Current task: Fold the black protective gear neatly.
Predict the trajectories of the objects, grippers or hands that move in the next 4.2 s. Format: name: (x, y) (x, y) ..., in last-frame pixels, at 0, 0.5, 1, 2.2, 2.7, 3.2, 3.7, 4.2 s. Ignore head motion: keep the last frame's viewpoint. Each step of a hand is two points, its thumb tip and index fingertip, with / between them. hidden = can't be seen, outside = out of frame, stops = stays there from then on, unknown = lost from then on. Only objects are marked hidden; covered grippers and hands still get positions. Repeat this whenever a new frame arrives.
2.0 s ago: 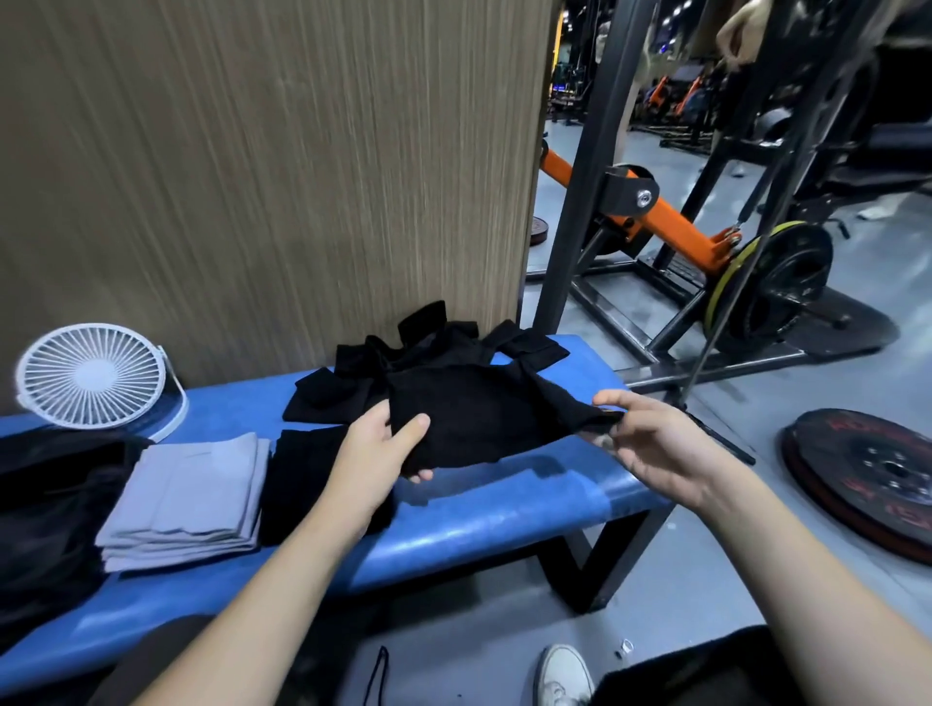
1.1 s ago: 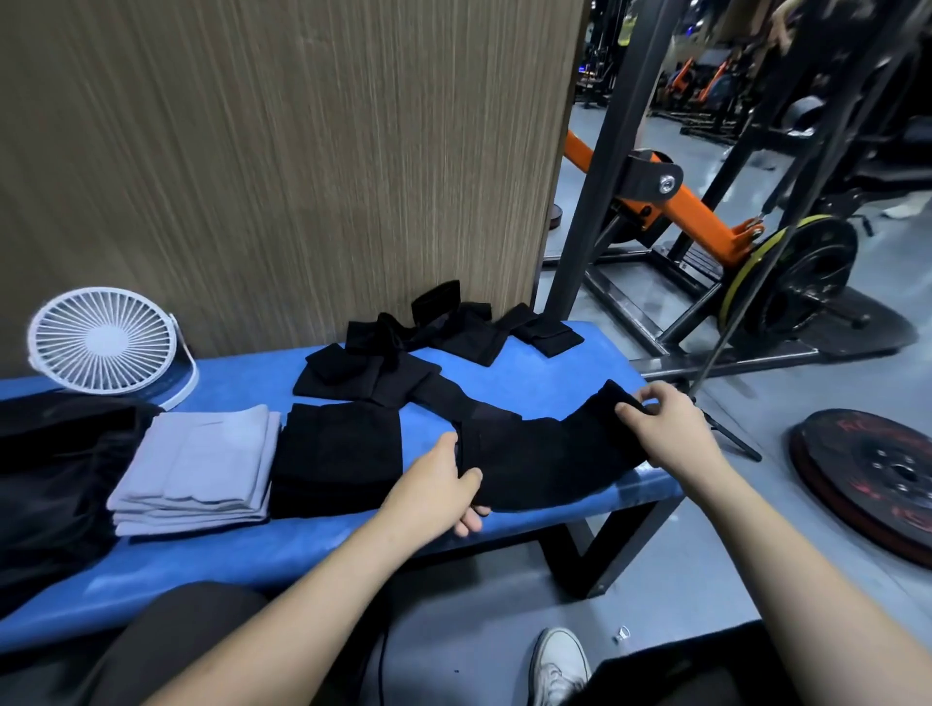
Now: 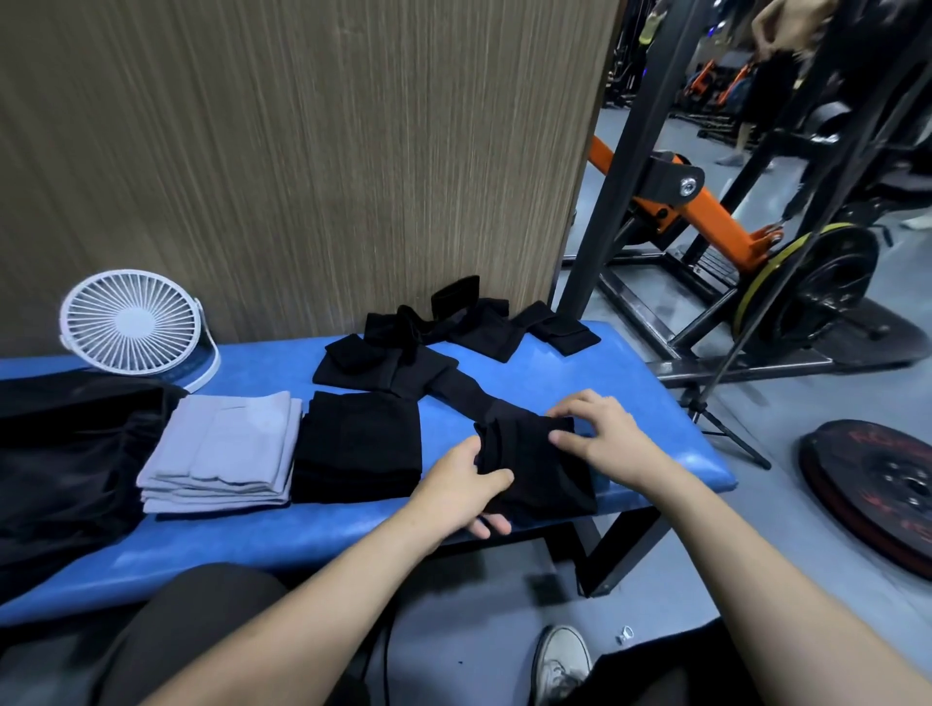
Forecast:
black knee sleeve: (536, 464) (532, 467) (534, 443) (341, 425) (345, 431) (356, 435) (370, 421) (370, 421)
left hand: (511, 472)/(514, 456) (495, 424)/(515, 460) (509, 437)/(517, 418) (321, 411)/(330, 391) (347, 418)/(352, 374) (354, 411)/(355, 381) (422, 337)/(427, 333) (465, 301)/(463, 285)
right hand: (551, 436)/(545, 423) (513, 424)/(512, 422) (521, 405)/(532, 414) (388, 407)/(395, 379) (368, 434)/(364, 391) (374, 424)/(372, 393) (466, 373)/(461, 367) (542, 366)/(539, 358)

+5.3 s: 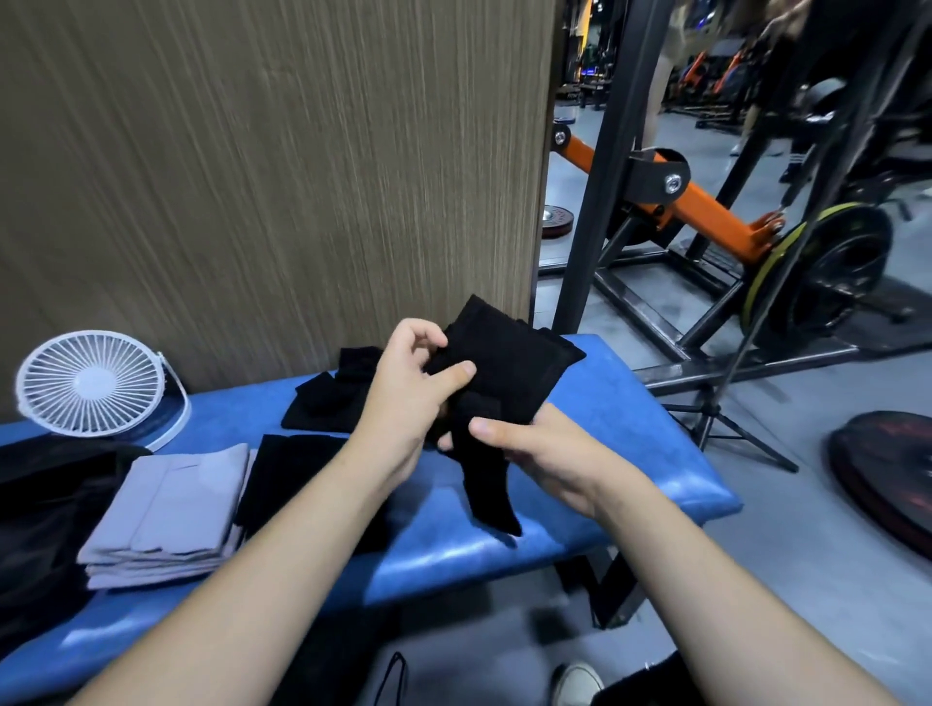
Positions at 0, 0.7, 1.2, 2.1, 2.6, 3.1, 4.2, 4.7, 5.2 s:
black wrist wrap with strap: (495, 386) (524, 464) (506, 473) (516, 476) (518, 478) (487, 505) (425, 485) (416, 478) (413, 475)
black wrist wrap with strap: (411, 423) (411, 423) (411, 423) (411, 423) (411, 423) (411, 423) (412, 417) (520, 445) (554, 469)
left hand: (468, 366)/(443, 345) (471, 468)/(460, 459) (454, 468)/(436, 466) (491, 472)/(473, 442) (489, 485)/(493, 450) (474, 504)/(459, 476) (476, 560)/(470, 518) (464, 507)/(453, 480) (514, 479)/(532, 445)
right hand: (470, 431)/(455, 404) (584, 478)/(599, 474) (585, 455)/(600, 447) (553, 431)/(561, 433) (548, 453)/(543, 440) (496, 506)/(487, 466) (464, 421)/(472, 414) (590, 444)/(565, 454) (608, 460)/(599, 452)

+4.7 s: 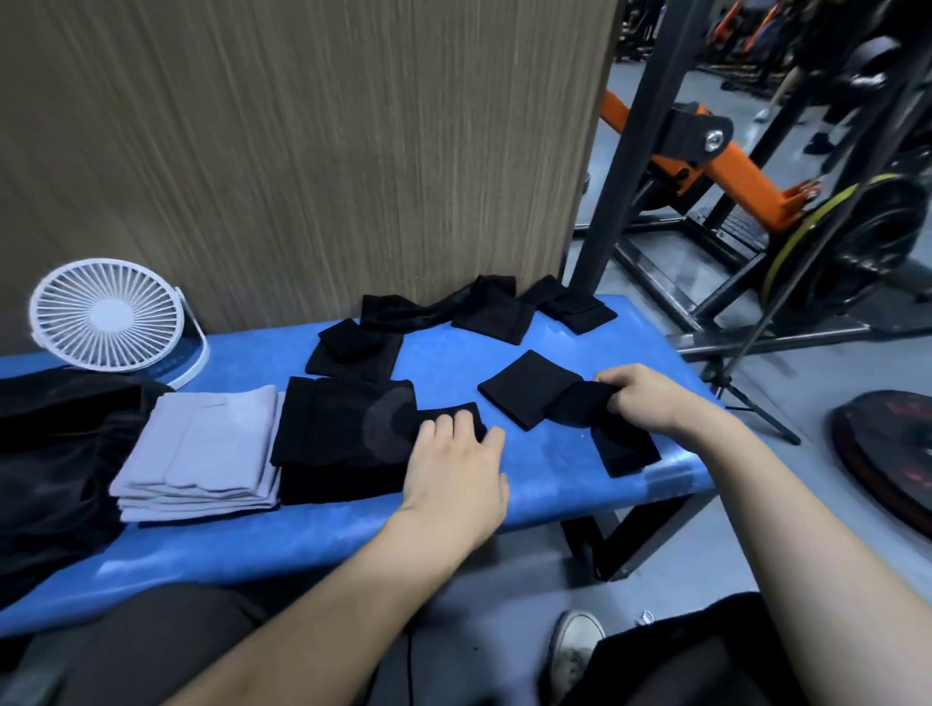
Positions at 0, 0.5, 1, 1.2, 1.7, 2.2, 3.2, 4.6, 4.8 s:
black wrist wrap with strap: (565, 400) (597, 425) (615, 429) (604, 416) (570, 426) (571, 423) (563, 392) (477, 400) (479, 399)
left hand: (501, 460)/(487, 433) (552, 434)/(570, 401) (589, 444)/(576, 414) (577, 433)/(557, 409) (563, 423)/(517, 357) (556, 441)/(555, 425) (544, 393)/(529, 354) (472, 452)/(469, 422) (472, 449)/(466, 414)
right hand: (627, 404)/(601, 413) (643, 421)/(634, 412) (682, 423)/(707, 426) (660, 385)/(666, 377) (600, 361)/(588, 360) (577, 420)/(610, 417) (578, 388)/(584, 384) (485, 396)/(496, 385) (484, 393)/(499, 394)

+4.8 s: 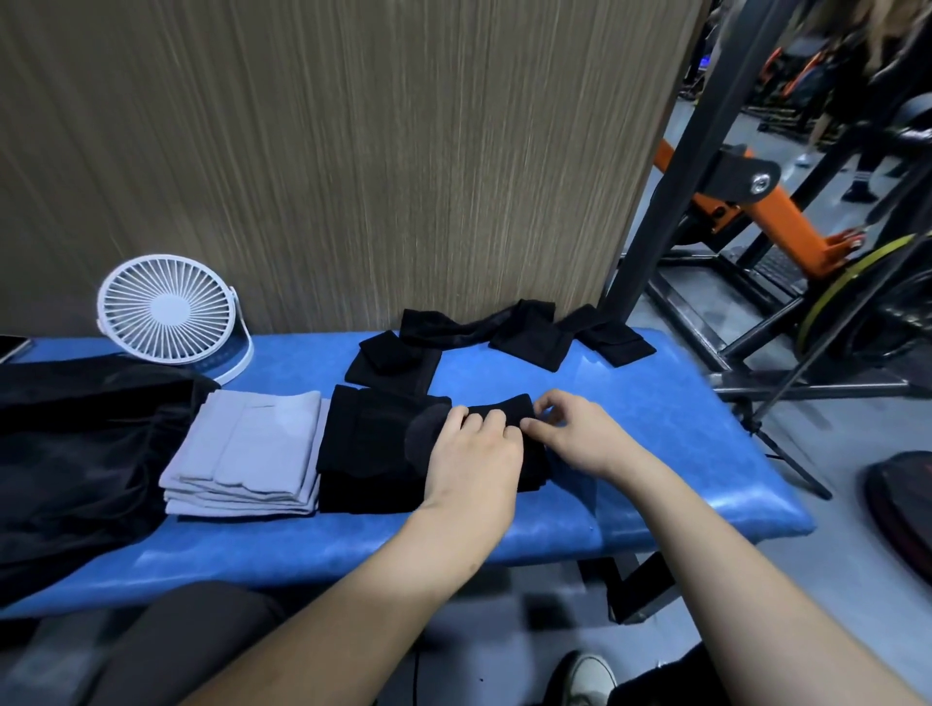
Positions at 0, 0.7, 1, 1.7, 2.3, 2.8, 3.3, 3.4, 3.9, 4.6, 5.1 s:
black knee sleeve: (472, 329) (479, 327) (482, 328) (513, 336) (618, 390) (684, 466) (689, 478) (687, 478) (704, 470) (645, 462) (657, 463)
left hand: (507, 474)/(504, 438) (439, 340)/(440, 316) (433, 322)/(441, 320) (489, 314)/(506, 326) (573, 443)/(585, 465) (580, 528)/(622, 530) (600, 547)/(617, 511) (601, 548)/(616, 512) (623, 538)/(620, 487) (616, 498)/(606, 431) (635, 479)/(619, 446)
right hand: (522, 419)/(536, 421) (535, 363)/(540, 377) (545, 359)/(547, 371) (501, 347)/(493, 328) (702, 390)/(681, 353) (818, 495)/(794, 484) (785, 478)/(796, 479) (786, 475)/(803, 475) (825, 481)/(838, 455) (610, 421)/(616, 416) (680, 456)/(695, 424)

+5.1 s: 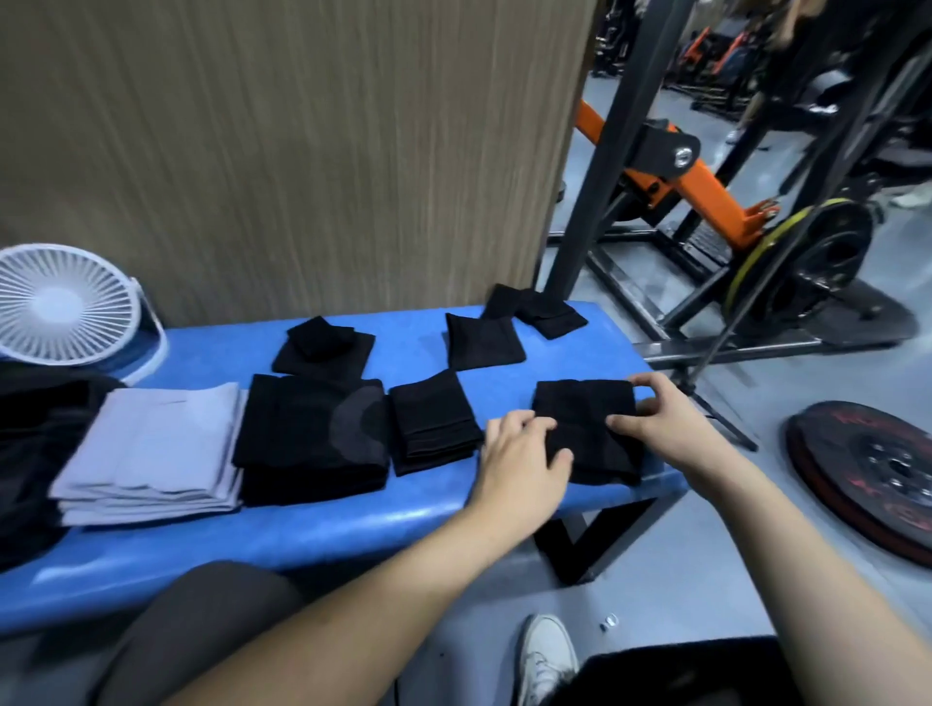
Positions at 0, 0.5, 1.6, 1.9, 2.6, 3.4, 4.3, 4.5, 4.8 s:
black knee sleeve: (588, 429) (572, 377) (304, 424) (313, 429) (296, 420) stops
black wrist wrap with strap: (485, 339) (485, 339) (485, 339) (485, 339) (486, 339) (567, 436) (561, 475) (566, 470) (581, 472)
left hand: (564, 446)/(551, 416) (546, 375)/(529, 357) (263, 405)/(270, 374) (276, 413)/(282, 398) (463, 354)/(460, 331) (554, 420)/(578, 404) (530, 445)/(549, 432) (513, 456)/(538, 440) (562, 468)/(599, 450)
right hand: (608, 421)/(621, 389) (597, 353)/(603, 306) (348, 382)/(346, 373) (344, 420)/(347, 405) (516, 368)/(520, 354) (594, 400)/(578, 395) (577, 464)/(571, 454) (594, 460)/(607, 452) (613, 457)/(615, 446)

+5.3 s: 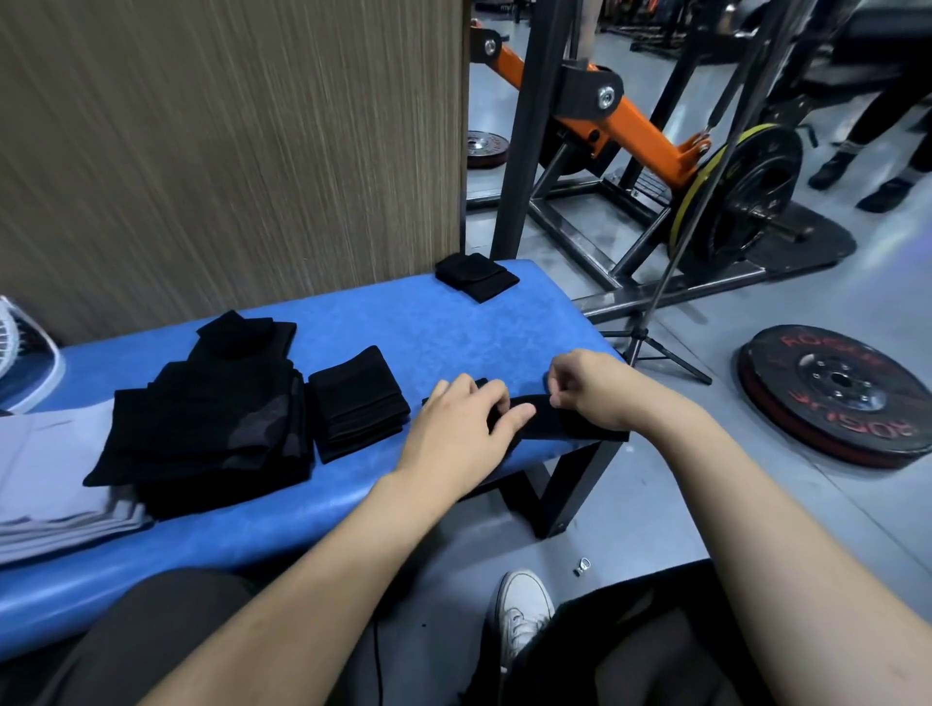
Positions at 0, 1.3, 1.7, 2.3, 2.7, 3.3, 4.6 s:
black wrist wrap with strap: (532, 419) (514, 402) (503, 389) (516, 402) (517, 402) (501, 378) (349, 385)
left hand: (527, 406)/(503, 413) (515, 423)/(489, 392) (472, 398)/(496, 354) (478, 415)/(484, 388) (521, 466)/(503, 387) (468, 427)/(481, 376) (387, 461)/(397, 444)
right hand: (556, 399)/(562, 399) (517, 428)/(519, 385) (485, 413)/(501, 380) (513, 397)/(513, 348) (511, 397)/(531, 369) (502, 365)/(505, 335) (358, 370)/(361, 361)

